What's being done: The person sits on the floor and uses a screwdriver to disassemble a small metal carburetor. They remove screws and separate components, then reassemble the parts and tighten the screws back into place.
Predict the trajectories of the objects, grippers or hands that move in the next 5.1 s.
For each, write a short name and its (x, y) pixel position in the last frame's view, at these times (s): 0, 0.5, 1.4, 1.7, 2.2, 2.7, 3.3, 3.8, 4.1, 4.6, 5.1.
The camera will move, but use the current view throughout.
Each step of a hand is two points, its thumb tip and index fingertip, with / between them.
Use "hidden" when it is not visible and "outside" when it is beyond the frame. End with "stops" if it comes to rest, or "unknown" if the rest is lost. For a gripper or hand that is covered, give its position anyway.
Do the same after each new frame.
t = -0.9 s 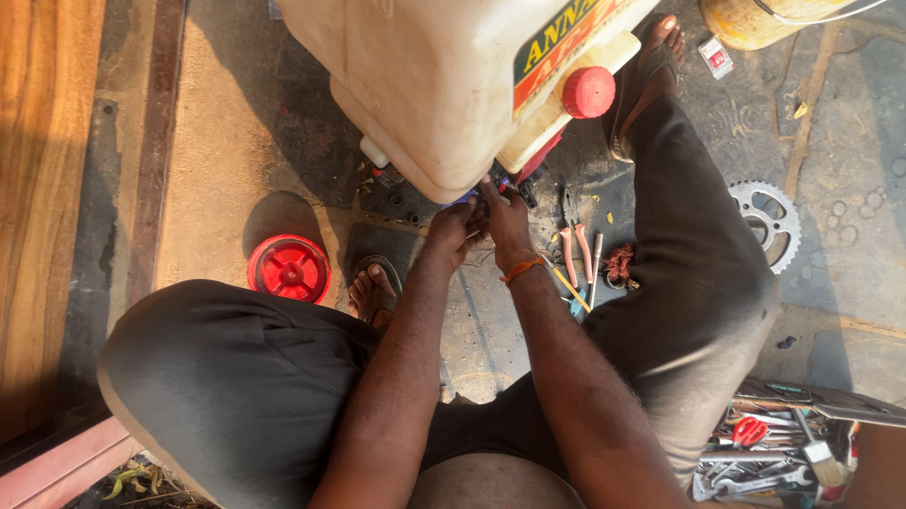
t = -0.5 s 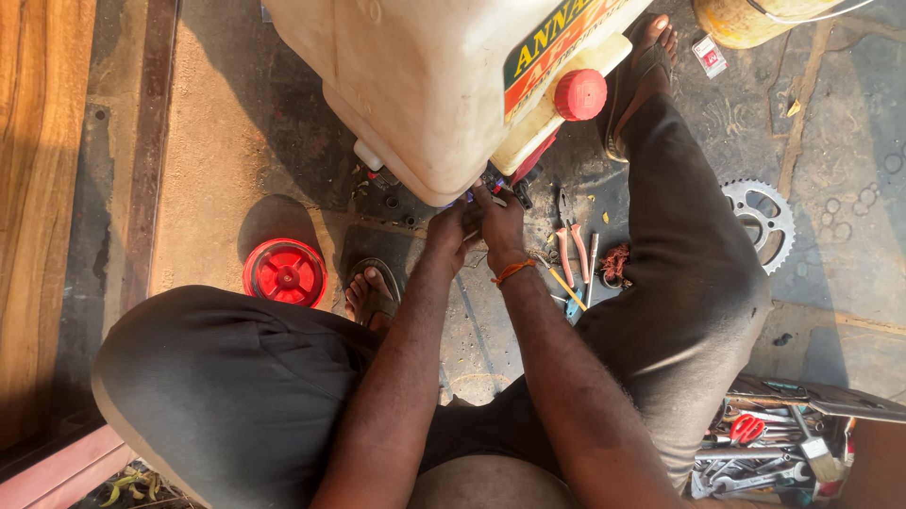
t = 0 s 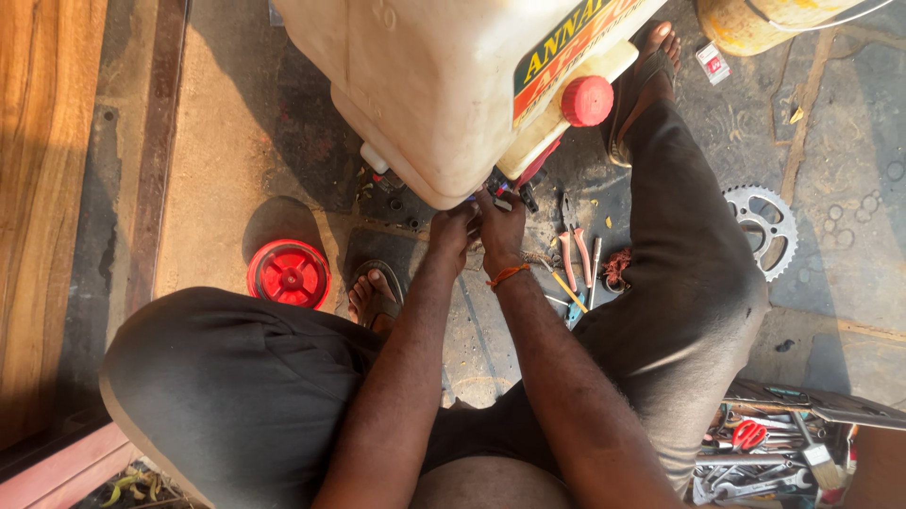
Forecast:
teal-handled screwdriver: (571, 307) (571, 307) (571, 307) (571, 307) (571, 307) (571, 307) (571, 307) (547, 295) (546, 288) (546, 311) (569, 286)
left hand: (480, 191)/(484, 189) (482, 196)/(486, 192) (482, 192)/(488, 192) (476, 196)/(491, 212) (482, 194)/(487, 195) (484, 184)/(493, 200) (496, 189)/(493, 188) (492, 189)/(490, 199) (473, 198)/(476, 202) (469, 182)/(477, 191) (475, 176)/(477, 190)
right hand: (472, 172)/(500, 182) (475, 170)/(496, 180) (476, 165)/(485, 173) (478, 172)/(476, 180) (476, 169)/(471, 186) (540, 200)/(563, 185) (820, 284)/(798, 255) (569, 285)/(565, 290) (565, 271)/(561, 278) (600, 324)/(593, 332) (616, 290)/(605, 298)

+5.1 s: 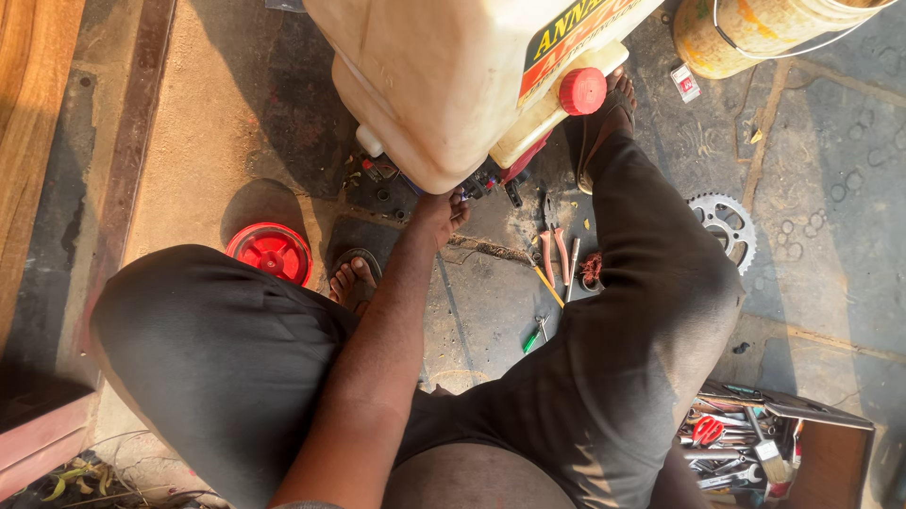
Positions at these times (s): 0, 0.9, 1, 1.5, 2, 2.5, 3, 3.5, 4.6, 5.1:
teal-handled screwdriver: (549, 279) (646, 175) (625, 193) (574, 173) (535, 223) (528, 231) (528, 228) (527, 230) (505, 227) (519, 224)
left hand: (460, 173)/(460, 188) (464, 176)/(460, 178) (462, 183)/(458, 182) (457, 175)/(459, 190) (453, 175)/(462, 185) (466, 176)/(463, 176) (465, 177)/(464, 180) (458, 172)/(458, 186) (451, 174)/(450, 184) (447, 181)/(444, 179)
right hand: (589, 290)/(579, 298) (660, 163)/(653, 171) (637, 176)/(634, 182) (577, 209)/(584, 202) (550, 242)/(557, 238) (546, 245)/(550, 244) (546, 240)/(550, 242) (538, 242)/(544, 240) (510, 257)/(512, 247) (527, 248)/(526, 243)

